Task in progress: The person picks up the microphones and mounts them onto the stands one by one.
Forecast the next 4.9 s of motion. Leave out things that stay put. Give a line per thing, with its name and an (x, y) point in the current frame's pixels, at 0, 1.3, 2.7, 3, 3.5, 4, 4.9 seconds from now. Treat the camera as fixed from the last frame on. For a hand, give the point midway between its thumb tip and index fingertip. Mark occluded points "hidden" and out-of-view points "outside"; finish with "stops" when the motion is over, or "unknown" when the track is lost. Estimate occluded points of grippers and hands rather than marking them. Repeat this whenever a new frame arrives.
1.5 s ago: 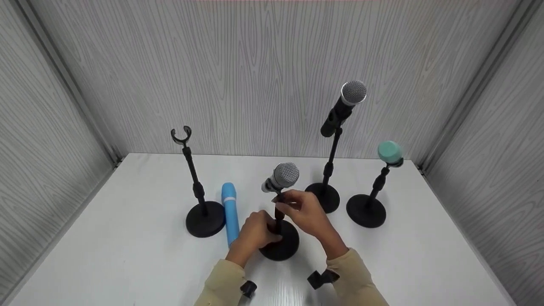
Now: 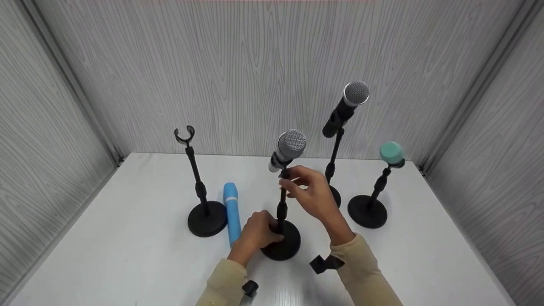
left hand: (277, 228) (277, 229) (286, 201) stops

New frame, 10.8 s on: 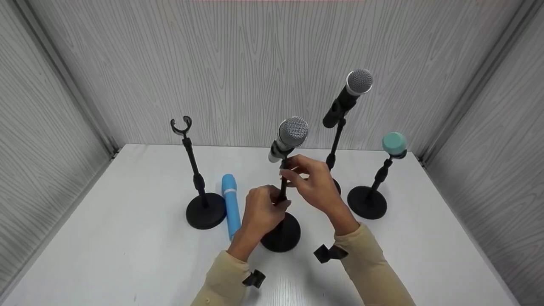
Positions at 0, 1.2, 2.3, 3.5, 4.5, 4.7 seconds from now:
left hand: (284, 196) (283, 196) (282, 208) (270, 227) (269, 223) (269, 219)
right hand: (278, 166) (278, 166) (293, 180) (283, 228) (280, 223) (279, 218)

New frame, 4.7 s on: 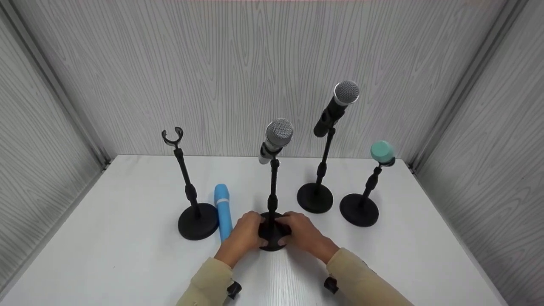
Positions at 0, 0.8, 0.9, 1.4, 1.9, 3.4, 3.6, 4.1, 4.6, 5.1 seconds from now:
silver microphone: (275, 139) (271, 120) (270, 119) (268, 113) stops
black round-base microphone stand: (272, 206) (269, 183) (268, 181) (267, 175) stops
blue microphone: (224, 220) (224, 220) (224, 220) (224, 220) (224, 220) (224, 220) (224, 220) (224, 222) (232, 224) (236, 226)
left hand: (262, 228) (260, 207) (259, 204) (258, 199) (259, 197) (196, 220) (180, 217) (175, 217) (176, 216) (181, 214)
right hand: (272, 228) (269, 206) (269, 204) (268, 197) (268, 197) (234, 209) (228, 209) (220, 214) (230, 220) (233, 222)

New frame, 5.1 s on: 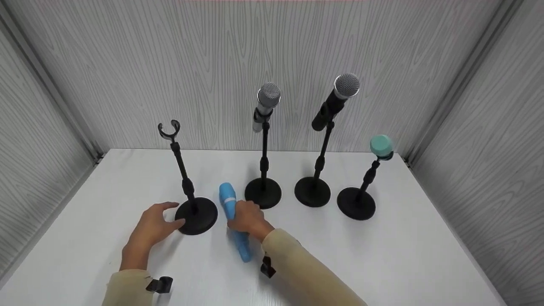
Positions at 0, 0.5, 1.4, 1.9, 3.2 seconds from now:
blue microphone: (235, 221) (243, 220) (250, 213) (260, 200) (276, 138)
black round-base microphone stand: (187, 185) (187, 185) (189, 186) (202, 195) (251, 216)
left hand: (178, 208) (186, 204) (192, 208) (202, 216) (247, 236)
right hand: (231, 216) (237, 212) (242, 201) (250, 187) (268, 134)

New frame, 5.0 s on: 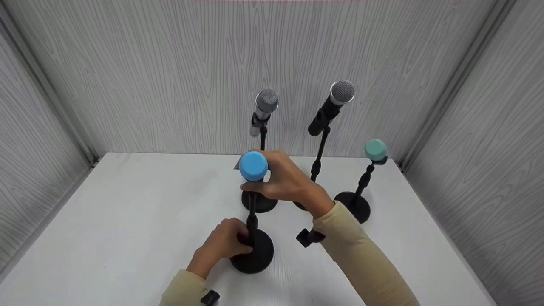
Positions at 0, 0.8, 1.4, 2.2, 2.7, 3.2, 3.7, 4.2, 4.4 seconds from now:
blue microphone: (253, 167) (253, 169) (253, 169) (253, 169) (253, 169) (253, 169) (252, 194) stops
black round-base microphone stand: (252, 221) (253, 221) (252, 221) (251, 220) (252, 221) (251, 221) (252, 231) stops
right hand: (236, 174) (263, 186) (247, 214) stops

